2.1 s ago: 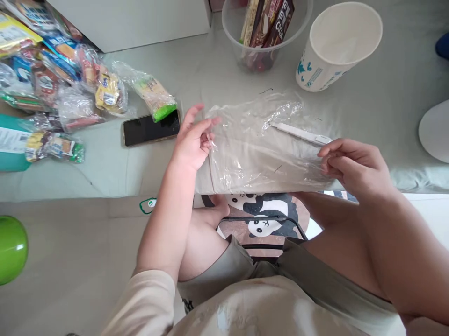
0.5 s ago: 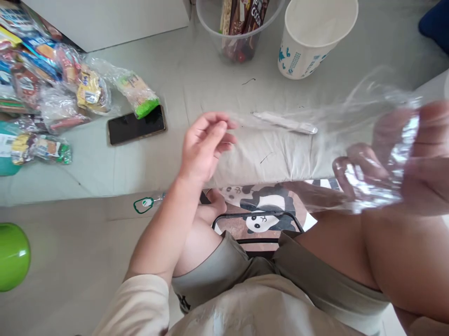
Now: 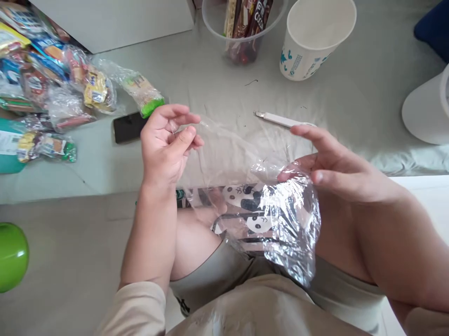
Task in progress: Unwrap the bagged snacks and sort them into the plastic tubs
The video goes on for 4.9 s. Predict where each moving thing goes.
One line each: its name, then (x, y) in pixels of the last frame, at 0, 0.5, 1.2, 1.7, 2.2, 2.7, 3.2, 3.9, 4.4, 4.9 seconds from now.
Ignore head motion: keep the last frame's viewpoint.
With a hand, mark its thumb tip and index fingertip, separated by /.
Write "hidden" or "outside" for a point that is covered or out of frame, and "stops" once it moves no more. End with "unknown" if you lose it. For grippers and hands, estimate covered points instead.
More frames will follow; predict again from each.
clear plastic wrap sheet: (263, 196) (282, 161) (291, 146) (257, 130) (263, 130) (252, 136) (253, 142) (241, 141) stops
left hand: (201, 127)/(187, 113) (188, 140)/(172, 121) (185, 135)/(157, 111) (157, 89)/(143, 95) (196, 113)/(192, 120) (204, 132)/(184, 107) (215, 145)/(210, 131) (287, 189)/(290, 165) (291, 186)/(289, 171) (212, 150)/(222, 135)
right hand: (299, 182)/(281, 133) (326, 142)/(368, 87) (397, 119)/(391, 130) (334, 121)/(338, 121) (309, 111)/(324, 108) (302, 132)/(318, 97) (289, 152)/(296, 128) (300, 136)/(294, 139) (284, 154)/(282, 158) (275, 162)/(279, 167)

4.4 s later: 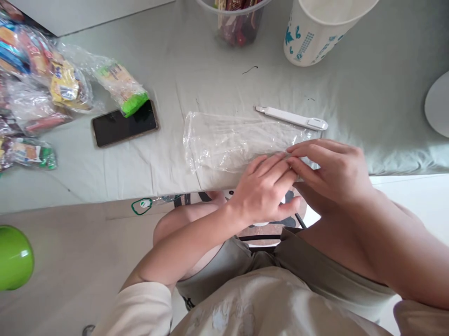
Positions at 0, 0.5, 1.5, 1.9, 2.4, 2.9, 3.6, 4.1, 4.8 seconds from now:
clear plastic wrap sheet: (242, 142) (239, 144) (233, 140) (225, 144) (226, 143) (228, 140) (239, 134) (251, 138) (244, 131)
left hand: (297, 192)/(294, 175) (208, 151)/(218, 135) (196, 132)/(206, 124) (172, 132)/(177, 126) (164, 130)/(173, 125) (238, 159)/(245, 127) (229, 167)/(228, 130) (209, 129)/(236, 140) (231, 146)/(206, 110)
right hand: (290, 157)/(288, 161) (280, 166)/(285, 172) (292, 151)/(280, 157) (283, 159)/(270, 168) (277, 173)/(275, 174) (270, 150)/(268, 139) (261, 141)/(259, 115) (287, 126)/(272, 109) (266, 145)/(272, 123)

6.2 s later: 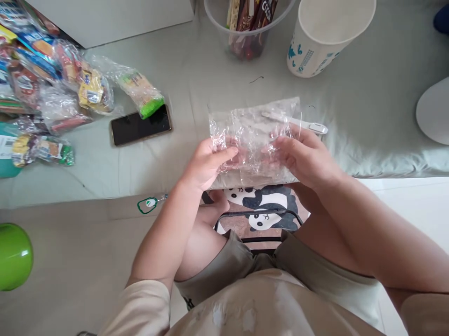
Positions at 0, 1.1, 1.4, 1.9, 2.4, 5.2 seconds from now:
clear plastic wrap sheet: (255, 140) (252, 155) (253, 164) (255, 157) (253, 150) hidden
left hand: (244, 149)/(236, 144) (232, 149)/(227, 139) (235, 155)/(235, 138) (252, 162)/(243, 150) (252, 150)/(249, 133) (222, 130)/(223, 145)
right hand: (266, 141)/(272, 144) (270, 160)/(272, 141) (284, 142)/(277, 131) (250, 174)/(266, 174) (258, 159)/(255, 149) unknown

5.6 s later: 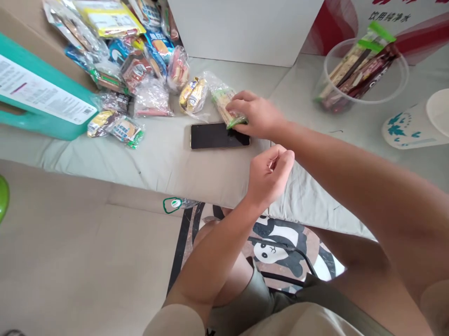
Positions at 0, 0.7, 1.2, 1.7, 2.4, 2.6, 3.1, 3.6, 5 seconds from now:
green-edged cracker packets: (228, 106) (313, 187) (324, 185) (319, 182) (322, 176) (324, 176) (325, 177) (323, 174) (319, 178)
clear plastic wrap sheet: (219, 95) (312, 178) (330, 184) (328, 177) (332, 176) (333, 176) (335, 175) (333, 171) (332, 176)
white utility knife: (367, 176) (367, 176) (367, 176) (367, 176) (372, 168) (383, 186) (416, 206) (354, 204) (423, 175)
left hand: (298, 145)/(279, 172) (304, 151)/(306, 146) (315, 168)/(327, 164) (326, 209)/(321, 177) (321, 176)/(316, 179) (326, 179)/(315, 180) (330, 184)/(320, 182) (327, 182)/(320, 185) (312, 173)/(317, 166)
right hand: (236, 128)/(224, 114) (316, 226)/(322, 198) (328, 200)/(323, 200) (317, 194)/(331, 199) (367, 182)/(370, 185) (380, 193)/(375, 188) (383, 188)/(374, 193) (332, 190)/(328, 182) (384, 184)/(376, 162)

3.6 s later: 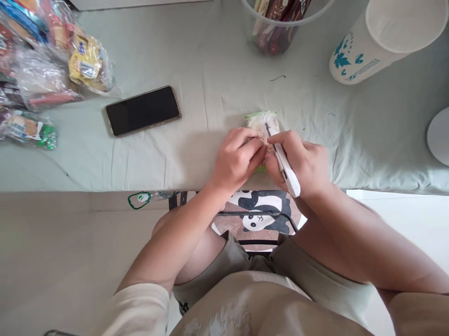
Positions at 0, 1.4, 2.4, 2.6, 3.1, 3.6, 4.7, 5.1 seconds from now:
green-edged cracker packets: (261, 136) (265, 141) (265, 138) (264, 138) (258, 155) (258, 149) (252, 146) (252, 146)
clear plastic wrap sheet: (262, 130) (271, 136) (242, 131) (240, 129) (267, 131) (282, 116) (285, 115) (279, 114)
white utility knife: (283, 162) (325, 115) stops
left hand: (264, 144)/(262, 149) (250, 137)/(255, 128) (186, 91)/(173, 109) (213, 128)/(193, 121) (253, 148)/(253, 132) (282, 161)/(257, 163) (251, 120)/(248, 110) (251, 119)/(260, 96)
right hand: (268, 152)/(268, 144) (325, 134)/(318, 110) (292, 152)/(295, 141) (291, 138)/(288, 144) (304, 163)/(303, 149) unknown

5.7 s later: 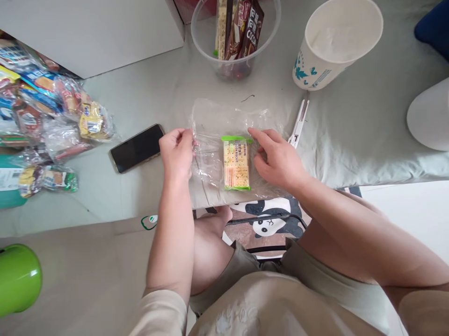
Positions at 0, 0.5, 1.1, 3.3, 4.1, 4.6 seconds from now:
green-edged cracker packets: (236, 163) (236, 163) (236, 163) (254, 161) outside (208, 9)
clear plastic wrap sheet: (232, 145) (224, 155) (221, 162) (225, 157) stops
left hand: (189, 134)/(192, 137) (193, 146)/(187, 137) (187, 206)/(188, 212) (222, 174)/(222, 147) (239, 180)/(231, 150) (241, 181)/(232, 151)
right hand: (260, 155)/(246, 130) (258, 157)/(246, 134) (260, 159)/(247, 135) (255, 170)/(256, 140) (298, 5)/outside (238, 10)/outside

